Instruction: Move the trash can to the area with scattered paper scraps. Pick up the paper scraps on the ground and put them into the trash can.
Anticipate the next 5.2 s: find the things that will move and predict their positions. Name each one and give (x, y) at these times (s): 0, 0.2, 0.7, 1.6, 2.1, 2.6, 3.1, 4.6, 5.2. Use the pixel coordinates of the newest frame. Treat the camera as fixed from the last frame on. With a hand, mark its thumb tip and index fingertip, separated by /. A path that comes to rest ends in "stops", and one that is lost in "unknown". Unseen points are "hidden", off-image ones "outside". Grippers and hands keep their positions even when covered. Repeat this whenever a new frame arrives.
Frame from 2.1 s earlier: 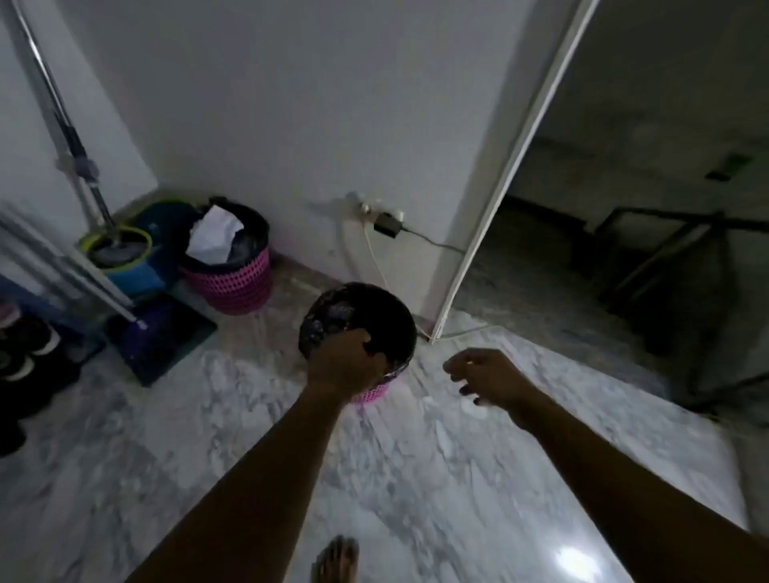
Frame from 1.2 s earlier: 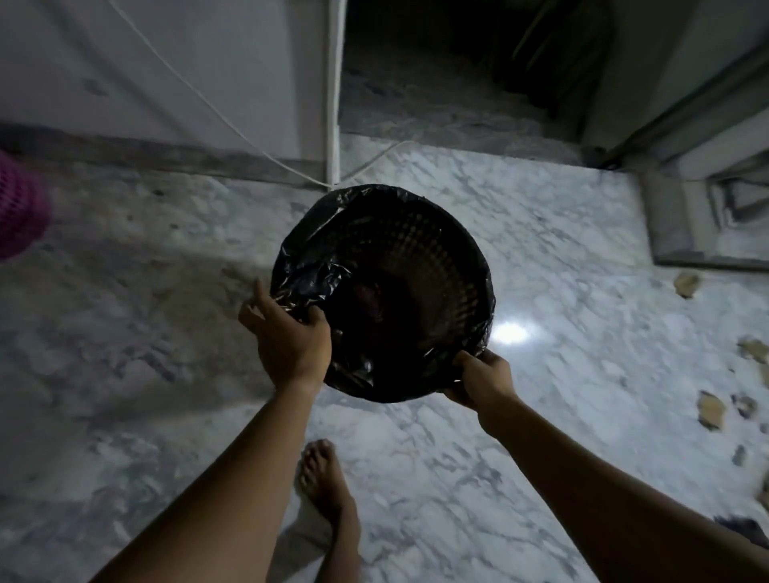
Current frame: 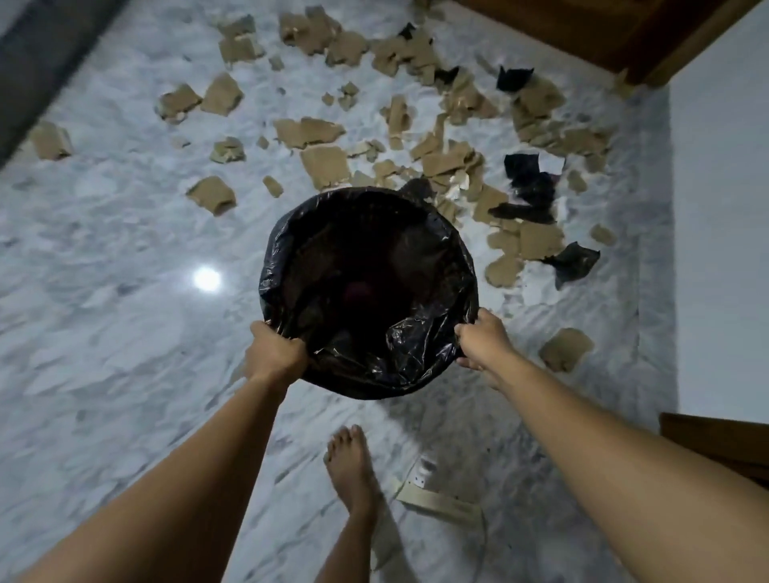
pink trash can with black liner: (369, 292) (367, 279) (352, 290) stops
large bunch of cardboard scraps: (529, 243) (529, 243) (529, 243) (529, 243) (546, 241) (542, 238) (442, 262) (468, 247) (470, 230)
handful of cardboard and black plastic scraps: (566, 349) (566, 349) (566, 349) (566, 349) (579, 248) (573, 260) (500, 256) (518, 219) (512, 223)
left hand: (293, 342)/(274, 335) (316, 310)/(299, 305) (428, 245)/(407, 210) (542, 278)/(514, 258) (534, 249)/(527, 246) (547, 248)/(544, 237) (464, 271)/(435, 259) (484, 262)/(461, 246) (483, 244)/(467, 234)
right hand: (461, 330)/(458, 317) (450, 287)/(447, 278) (486, 248)/(499, 240) (566, 322)/(585, 328) (564, 250)/(575, 233) (562, 261)/(562, 257) (491, 293)/(477, 263) (492, 213)/(499, 193) (496, 227)/(496, 222)

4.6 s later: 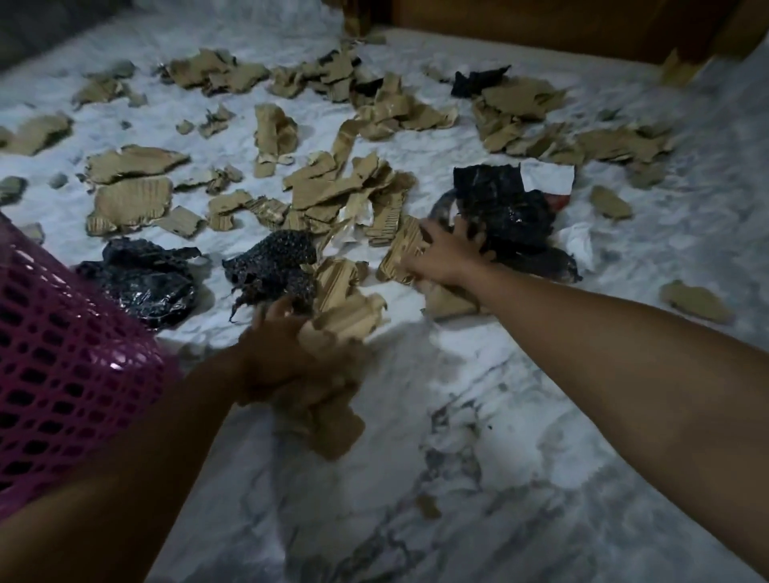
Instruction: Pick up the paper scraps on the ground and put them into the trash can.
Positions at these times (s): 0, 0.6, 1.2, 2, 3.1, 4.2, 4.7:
large bunch of cardboard scraps: (336, 331) (344, 294) (355, 282) (325, 322) (406, 353) (425, 257) (525, 238)
handful of cardboard and black plastic scraps: (447, 264) (438, 277) (446, 283) (455, 291) (496, 398) (567, 290) (693, 303)
left hand: (336, 366)/(325, 328) (357, 322)/(326, 301) (368, 293)/(346, 276) (336, 344)/(317, 322) (424, 386)/(414, 341) (443, 258)/(417, 240) (535, 246)/(522, 214)
right hand: (395, 258)/(419, 223) (421, 289)/(421, 281) (421, 260)/(446, 245) (445, 239)/(448, 211) (456, 354)/(462, 344) (517, 279)/(497, 263) (673, 264)/(681, 269)

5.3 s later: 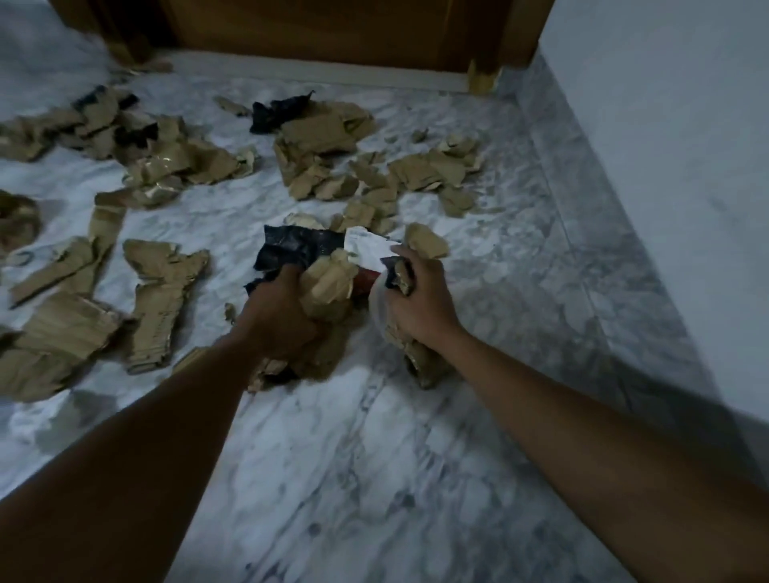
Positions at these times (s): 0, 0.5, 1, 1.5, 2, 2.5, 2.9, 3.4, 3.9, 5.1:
large bunch of cardboard scraps: (318, 307) (287, 286) (266, 233) (307, 239) (306, 328) outside hidden hidden hidden hidden
handful of cardboard and black plastic scraps: (411, 319) (422, 259) (392, 216) (380, 245) (374, 340) (1, 235) hidden hidden hidden hidden
left hand: (328, 326)/(303, 281) (298, 306)/(278, 270) (290, 224)/(279, 217) (318, 247)/(298, 206) (301, 350)/(288, 325) outside unknown
right hand: (386, 291)/(390, 257) (401, 212)/(419, 207) (370, 172)/(382, 159) (333, 228)/(341, 213) (342, 313)/(329, 277) outside unknown

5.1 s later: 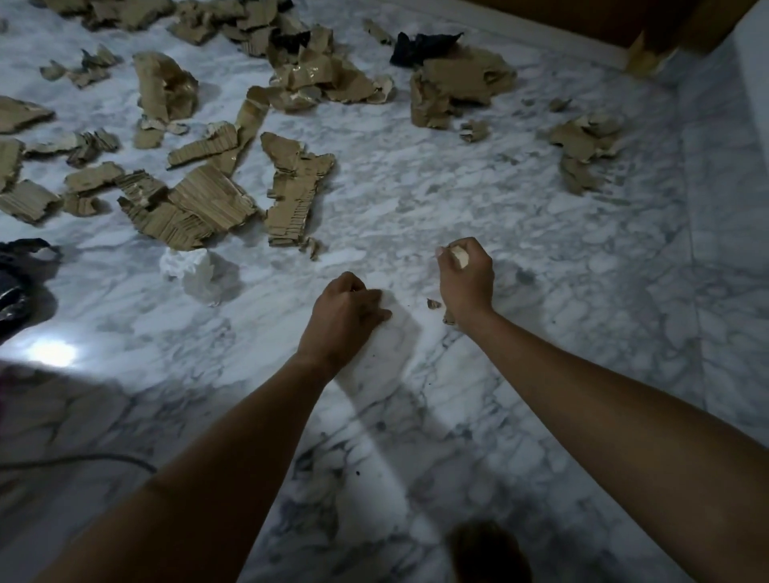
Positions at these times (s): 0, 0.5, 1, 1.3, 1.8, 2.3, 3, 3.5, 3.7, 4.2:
bunch of cardboard scraps with tape and white paper: (195, 207) (195, 207) (195, 207) (205, 204) (209, 216) (216, 223) (253, 283) (234, 269) (222, 274) (237, 275)
small bunch of corrugated cardboard scraps: (294, 190) (294, 190) (294, 190) (292, 197) (300, 216) (318, 191) (303, 225) (312, 225) (333, 239) (312, 353)
left hand: (382, 308)/(377, 296) (361, 294)/(362, 295) (212, 224)/(217, 220) (205, 230)/(214, 213) (234, 273)/(212, 231) (213, 215)/(199, 232) (265, 306)/(250, 256) (236, 279)/(225, 263) (226, 299)/(187, 251) (246, 307)/(217, 307)
right hand: (441, 247)/(446, 257) (411, 285)/(420, 290) (296, 213)/(308, 213) (268, 168)/(271, 160) (281, 255)/(271, 210) (302, 173)/(306, 173) (307, 230)/(294, 213) (324, 242)/(308, 219) (328, 257)/(321, 231) (303, 407)/(278, 340)

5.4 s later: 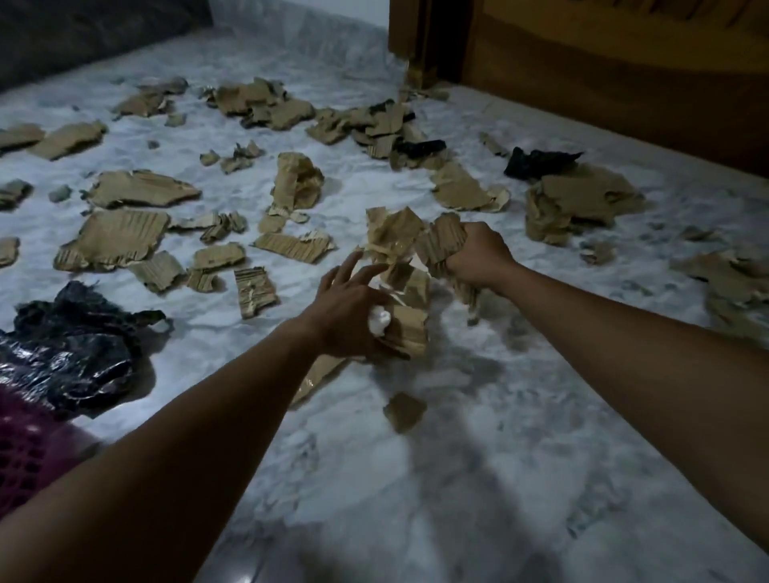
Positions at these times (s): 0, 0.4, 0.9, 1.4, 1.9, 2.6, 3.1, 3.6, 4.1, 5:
bunch of cardboard scraps with tape and white paper: (394, 313) (405, 258) (349, 249) (336, 332) (369, 393) (305, 396) (251, 328) (274, 319) (350, 320) (256, 330)
small bunch of corrugated cardboard scraps: (445, 250) (452, 283) (471, 284) (398, 326) (433, 368) (407, 383) (407, 380) (366, 409) (461, 354) (386, 337)
left hand: (385, 347)/(397, 300) (417, 284)/(399, 215) (351, 256)/(339, 245) (351, 358)/(327, 335) (384, 439)/(358, 413) (300, 432)/(281, 429) (258, 366)/(232, 340) (290, 347)/(269, 338) (359, 342)/(341, 330) (271, 348)/(259, 333)
right hand: (439, 262)/(447, 258) (440, 283)/(448, 269) (455, 281)/(466, 269) (402, 329)/(397, 320) (435, 375)/(444, 373) (412, 381)/(409, 368) (390, 380)/(396, 360) (386, 409)/(353, 378) (442, 359)/(443, 346) (350, 331)/(352, 325)

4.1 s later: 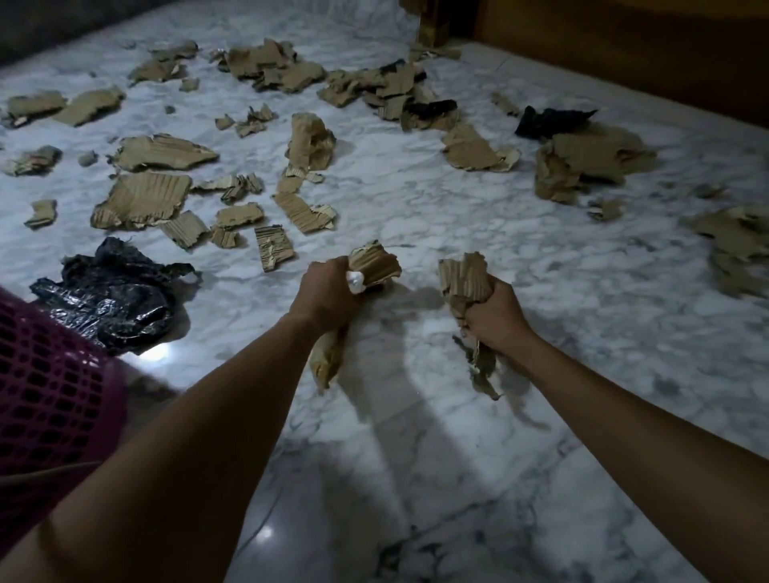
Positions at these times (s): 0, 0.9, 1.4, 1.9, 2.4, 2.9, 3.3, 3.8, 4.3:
bunch of cardboard scraps with tape and white paper: (363, 274) (279, 278) outside outside hidden hidden hidden hidden hidden
small bunch of corrugated cardboard scraps: (466, 301) (397, 283) (91, 59) hidden hidden hidden hidden hidden hidden
crumpled black plastic bag: (111, 297) (111, 297) (111, 297) (111, 297) (111, 297) (111, 297) (234, 241) (261, 272) (262, 257)
left hand: (372, 290)/(355, 280) (294, 290)/(282, 278) outside outside (207, 189)/(190, 180) (255, 286)/(200, 269) (306, 270)/(310, 256) (302, 288)/(291, 205) (264, 242)/(254, 236)
right hand: (448, 306)/(449, 293) (364, 277)/(365, 273) (38, 60)/(27, 75) outside (289, 245)/(290, 232) (329, 262)/(321, 268) (343, 262)/(340, 259) (336, 266)/(335, 267) (311, 228)/(311, 198)

